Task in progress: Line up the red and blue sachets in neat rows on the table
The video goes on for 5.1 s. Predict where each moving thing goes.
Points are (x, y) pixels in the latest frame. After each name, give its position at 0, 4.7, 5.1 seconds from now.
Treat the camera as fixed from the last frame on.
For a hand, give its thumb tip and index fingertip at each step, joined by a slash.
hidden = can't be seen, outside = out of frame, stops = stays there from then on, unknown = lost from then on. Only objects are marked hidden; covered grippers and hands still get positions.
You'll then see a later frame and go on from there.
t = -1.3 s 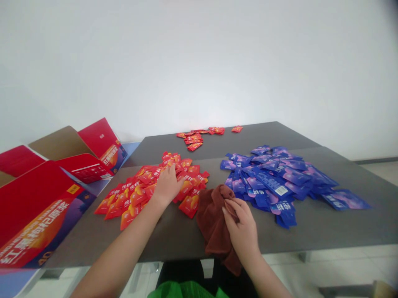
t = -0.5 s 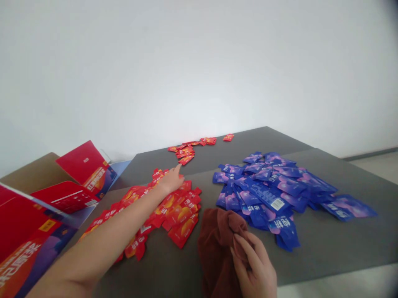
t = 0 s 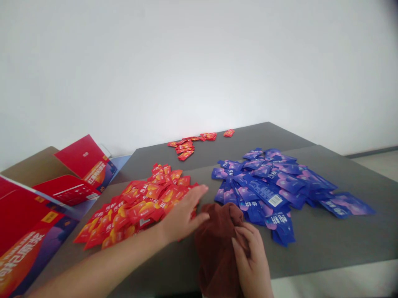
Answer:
brown cloth: (219, 244) hidden (230, 208)
small heap of red sachets: (188, 144) (200, 158) (199, 158)
right hand: (234, 241)/(232, 231) (190, 148)/(196, 146) (198, 151)/(200, 148)

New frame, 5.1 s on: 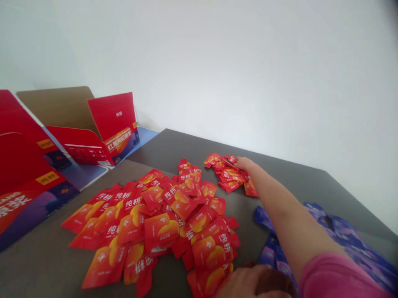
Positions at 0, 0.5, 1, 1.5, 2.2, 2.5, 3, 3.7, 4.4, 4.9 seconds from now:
brown cloth: (274, 281) outside outside outside outside outside outside outside outside outside
red sachet: hidden (245, 141) (287, 253) outside outside outside outside (169, 211) hidden hidden
left hand: outside/(277, 278) outside/(290, 293) outside/(290, 270) outside/(273, 283) outside/(218, 292) outside/(233, 296) (191, 275)/(200, 264) (170, 198)/(175, 196) (226, 185)/(223, 178) (233, 188)/(228, 191)
right hand: (233, 164)/(235, 161) (240, 148)/(242, 148) (299, 280)/(287, 281) outside/(273, 285) outside outside outside outside outside outside

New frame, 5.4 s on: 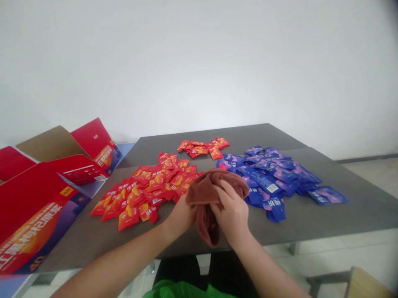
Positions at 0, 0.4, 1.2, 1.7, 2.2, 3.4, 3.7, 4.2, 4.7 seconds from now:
brown cloth: (213, 197) (212, 231) (214, 222) (215, 218) (215, 221) (218, 204) (217, 209) (218, 209) (225, 249)
red sachet: (211, 165) (228, 188) (193, 206) (165, 214) (167, 209) stops
red sachet: hidden hidden hidden hidden hidden hidden (199, 152) (202, 170) (207, 199)

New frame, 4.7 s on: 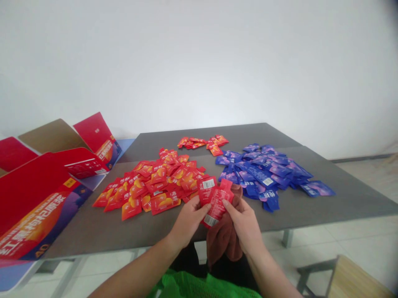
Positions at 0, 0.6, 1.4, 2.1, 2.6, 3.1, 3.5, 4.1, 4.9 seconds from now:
brown cloth: (224, 234) (224, 230) (227, 210) (258, 223) (257, 217) (225, 206) (231, 206) (227, 217) (226, 201)
red sachet: (207, 190) (212, 204) (186, 183) (168, 169) hidden hidden hidden hidden hidden
red sachet: (218, 205) (208, 228) (209, 218) (210, 209) (216, 209) (205, 214) (186, 195) (166, 175) hidden
right hand: (224, 200)/(222, 197) (219, 197)/(216, 195) (219, 233)/(215, 220) (277, 224)/(263, 215) (280, 214)/(267, 209) (212, 217)/(214, 221) (211, 221)/(211, 217) (228, 203)/(224, 203) (221, 214)/(217, 210)

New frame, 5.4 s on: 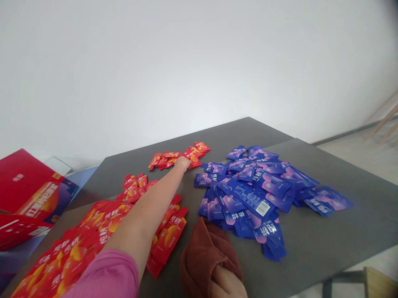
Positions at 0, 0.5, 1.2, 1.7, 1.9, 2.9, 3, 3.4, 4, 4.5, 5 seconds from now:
brown cloth: (208, 261) (207, 261) outside outside outside outside (189, 293) outside outside (201, 282) (194, 292)
pair of red sachets: (192, 161) (173, 171) hidden hidden hidden hidden hidden hidden hidden hidden hidden
left hand: (191, 158)/(188, 157) (181, 159)/(181, 162) outside outside outside/(139, 297) (156, 281)/(186, 271) (145, 280)/(179, 268) (150, 281)/(171, 258) outside/(171, 285) (160, 276)/(175, 281) (138, 217)/(127, 194)

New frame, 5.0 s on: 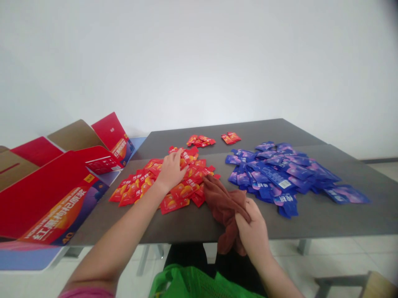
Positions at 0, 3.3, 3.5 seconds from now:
brown cloth: (228, 212) (240, 208) (254, 220)
right hand: (239, 215)/(230, 204) (231, 219)/(220, 202) (255, 208)/(244, 193)

